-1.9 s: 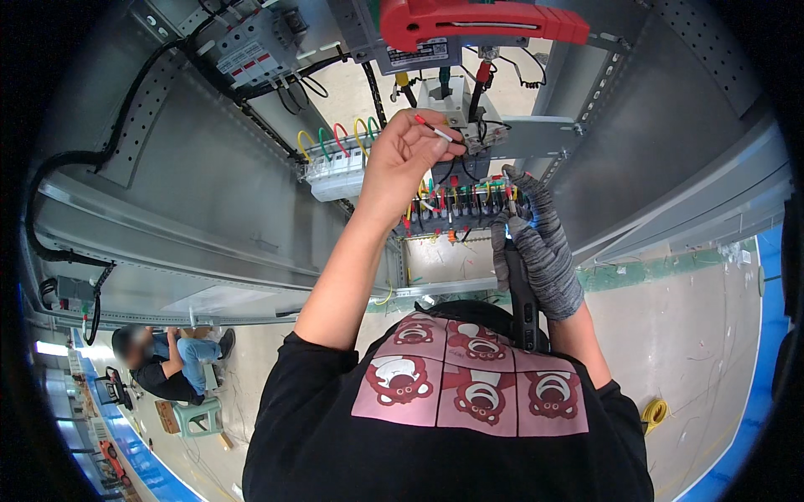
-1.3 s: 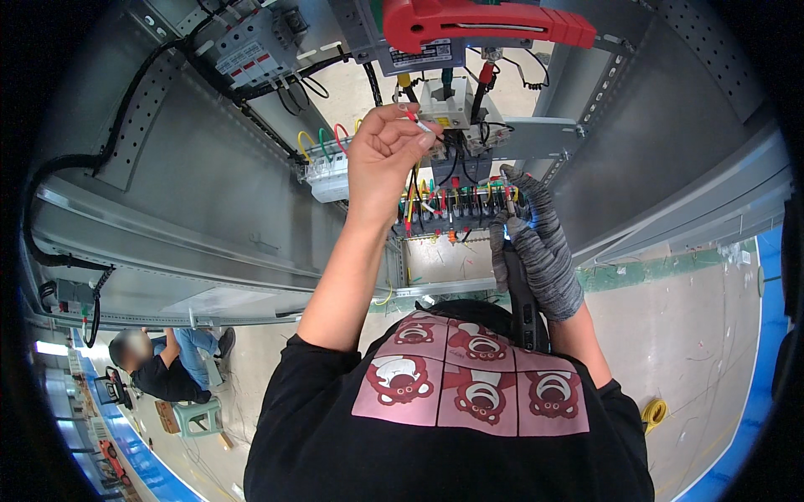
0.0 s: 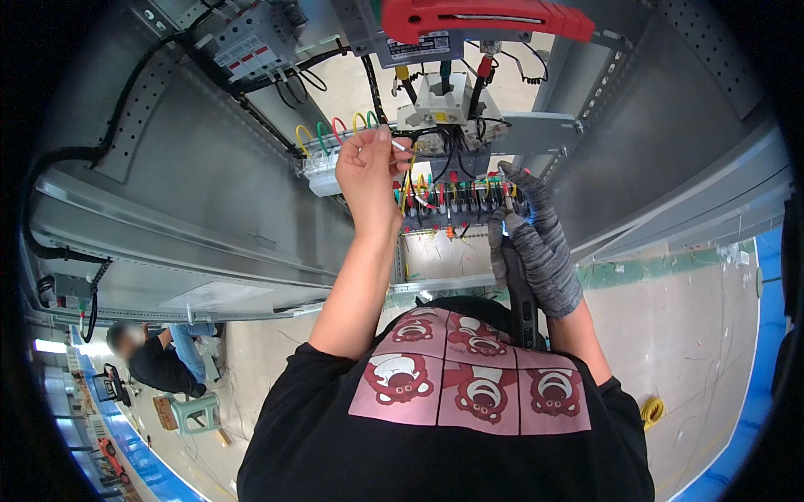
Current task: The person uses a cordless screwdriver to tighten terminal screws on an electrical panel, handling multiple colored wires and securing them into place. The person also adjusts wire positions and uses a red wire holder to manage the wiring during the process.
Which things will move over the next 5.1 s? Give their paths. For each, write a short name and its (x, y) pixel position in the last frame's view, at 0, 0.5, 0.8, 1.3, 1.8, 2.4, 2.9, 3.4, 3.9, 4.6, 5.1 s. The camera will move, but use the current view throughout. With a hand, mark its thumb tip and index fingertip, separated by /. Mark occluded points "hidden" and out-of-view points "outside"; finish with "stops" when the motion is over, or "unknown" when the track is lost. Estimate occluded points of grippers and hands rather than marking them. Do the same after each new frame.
dark gray cordless screwdriver: (519, 286) (517, 288) (510, 287) (496, 292) (493, 298) (508, 286) (535, 269) (517, 283) (510, 291) (506, 288) (493, 289)
black wire with white sleeve and red terminal: (400, 147) (486, 165) (481, 168) (462, 186) (459, 188) (457, 168) (502, 157) (494, 169) (507, 174) (514, 168) (502, 173)
left hand: (381, 128)/(385, 136) (475, 153)/(483, 150) (478, 166)/(480, 162) (459, 186)/(464, 182) (460, 183)/(464, 180) (445, 175)/(449, 165) (411, 167)/(415, 154) (455, 167)/(467, 147) (463, 165)/(467, 151) (474, 168)/(473, 161) (486, 185)/(486, 181)
right hand: (508, 214)/(506, 172) (506, 219)/(504, 173) (499, 218)/(499, 171) (482, 239)/(477, 191) (477, 235)/(478, 187) (494, 222)/(493, 173) (531, 190)/(533, 150) (518, 208)/(527, 166) (525, 217)/(537, 180) (524, 209)/(544, 168) (506, 215)/(520, 172)

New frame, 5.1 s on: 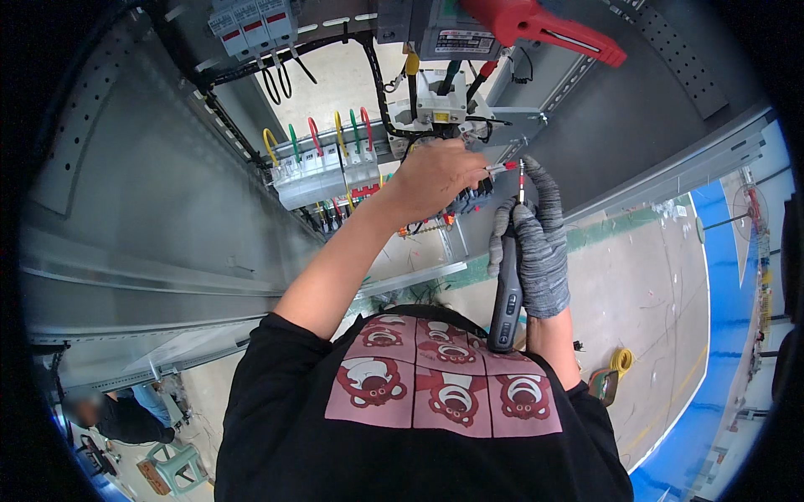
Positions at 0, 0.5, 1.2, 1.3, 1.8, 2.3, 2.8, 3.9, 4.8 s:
dark gray cordless screwdriver: (509, 279) (495, 267) (485, 280) (486, 281) (515, 282) (513, 280) (514, 273) (491, 266) (489, 256)
black wire with white sleeve and red terminal: (496, 168) (475, 165) (465, 172) (464, 171) hidden hidden hidden hidden hidden
left hand: (483, 180)/(479, 177) (466, 181)/(468, 166) (465, 175)/(469, 163) (468, 174)/(471, 162) (485, 182)/(497, 174) (474, 189)/(492, 174) (463, 191)/(486, 177) (463, 171)/(467, 157) (456, 163)/(463, 153)
right hand: (513, 208)/(519, 167) (489, 194)/(488, 152) (476, 199)/(477, 161) (477, 199)/(479, 161) (508, 215)/(501, 177) (499, 216)/(488, 179) (497, 215)/(481, 184) (474, 197)/(471, 159) (500, 233)/(468, 225)

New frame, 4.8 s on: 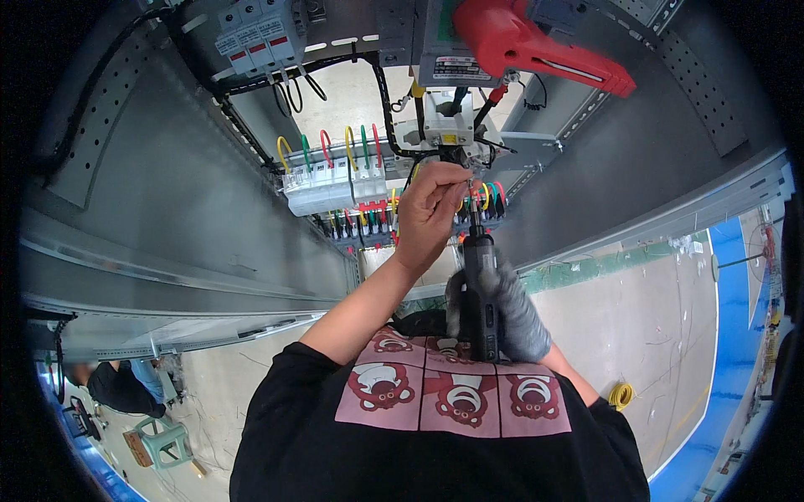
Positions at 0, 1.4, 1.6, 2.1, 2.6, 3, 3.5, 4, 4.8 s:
dark gray cordless screwdriver: (481, 284) (498, 244) (497, 244) (511, 258) (468, 270) (465, 256) (459, 246) (464, 248) (467, 269)
black wire with white sleeve and red terminal: hidden (452, 151) (448, 150) (457, 169) (441, 171) (456, 160) (454, 159) (462, 156) (461, 173)
left hand: (461, 186)/(468, 177) (447, 149)/(447, 135) (446, 149)/(443, 136) (453, 161)/(451, 151) (438, 151)/(438, 149) (446, 145)/(455, 138) (439, 151)/(441, 140) (449, 154)/(449, 141) (457, 158)/(467, 150)
right hand: (492, 263)/(465, 249) (501, 217)/(488, 248) (499, 212)/(481, 251) (511, 239)/(497, 272) (468, 257)/(447, 250) (466, 239)/(455, 243) (459, 233)/(442, 228) (476, 224)/(444, 233) (484, 249)/(449, 248)

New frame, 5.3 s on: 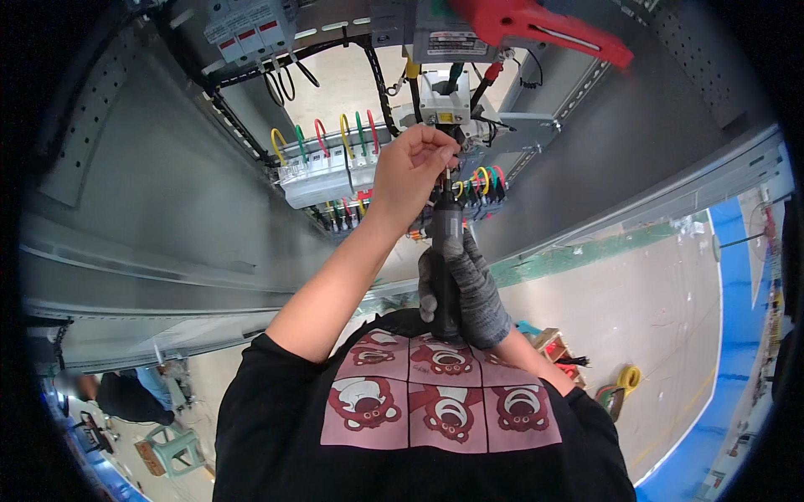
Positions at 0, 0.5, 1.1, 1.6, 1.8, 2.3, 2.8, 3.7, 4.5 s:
dark gray cordless screwdriver: (446, 259) (470, 270) (518, 259) (534, 262) (525, 268) (498, 251) (495, 243) (521, 218) (555, 199)
black wire with white sleeve and red terminal: (450, 163) (448, 162) (469, 151) (483, 155) (475, 163) (461, 147) (459, 137) (464, 128) (474, 129)
left hand: (449, 148)/(452, 144) (443, 151)/(450, 144) (469, 150)/(457, 139) (481, 155)/(491, 165) (475, 163)/(481, 170) (459, 160)/(457, 147) (458, 155)/(451, 138) (453, 138)/(435, 116) (477, 140)/(460, 127)
right hand: (453, 241)/(430, 244) (472, 232)/(466, 186) (492, 200)/(482, 154) (513, 192)/(498, 137) (507, 201)/(496, 151) (479, 176)/(480, 139) (478, 162)/(477, 124) (494, 149)/(479, 109) (514, 141)/(490, 120)

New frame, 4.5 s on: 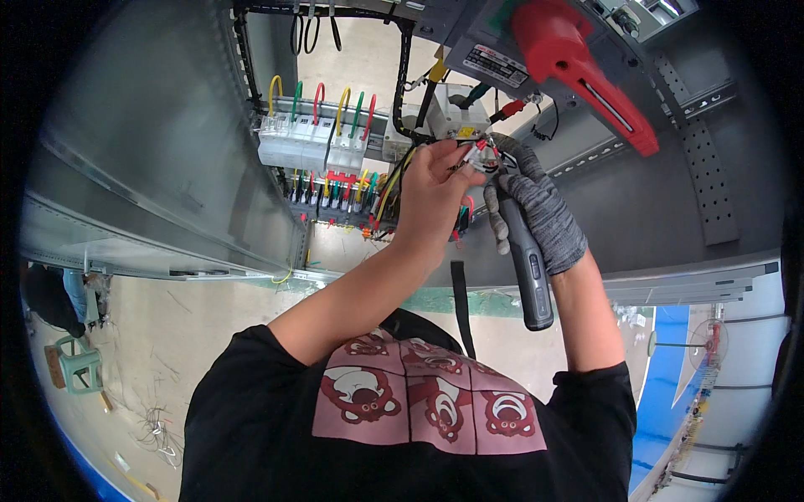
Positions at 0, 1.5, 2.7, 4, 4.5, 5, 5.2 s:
black wire with white sleeve and red terminal: (471, 154) (486, 149) (492, 159) (491, 154) stops
left hand: (470, 166)/(458, 147) (485, 149)/(490, 147) (484, 146)/(490, 144) (485, 142)/(490, 138) (484, 146)/(487, 137) (487, 147)/(490, 136) (489, 147)/(494, 137)
right hand: (506, 181)/(491, 152) (512, 181)/(509, 150) (504, 166)/(492, 174) (551, 237)/(504, 233) (550, 233)/(509, 231) (550, 230)/(507, 227) (551, 227)/(511, 223)

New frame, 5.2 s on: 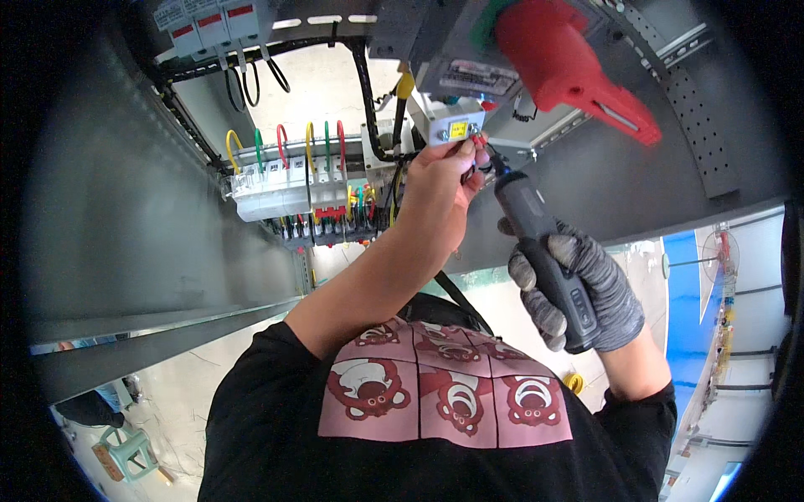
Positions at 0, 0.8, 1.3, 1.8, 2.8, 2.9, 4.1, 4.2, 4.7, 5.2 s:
dark gray cordless screwdriver: (541, 251) (530, 259) (530, 256) (530, 256) (536, 270) (543, 271) (455, 295) (454, 295) (464, 303) (472, 290)
black wire with white sleeve and red terminal: (475, 151) (479, 154) (479, 153) (480, 154) (471, 160) (467, 162) (455, 170) (455, 171) (455, 170) (448, 167)
left hand: (473, 145)/(475, 132) (473, 147)/(479, 135) (475, 145)/(478, 137) (476, 145)/(480, 138) (462, 152)/(474, 140) (459, 154)/(471, 143) (448, 173)/(456, 169) (448, 171)/(456, 169) (445, 174)/(463, 172) (405, 154)/(413, 123)
right hand: (562, 234)/(519, 230) (544, 243)/(506, 235) (544, 238)/(506, 227) (532, 249)/(506, 222) (570, 266)/(514, 235) (579, 268)/(522, 237) (471, 328)/(436, 288) (470, 327)/(435, 292) (479, 337)/(446, 296) (499, 313)/(443, 277)

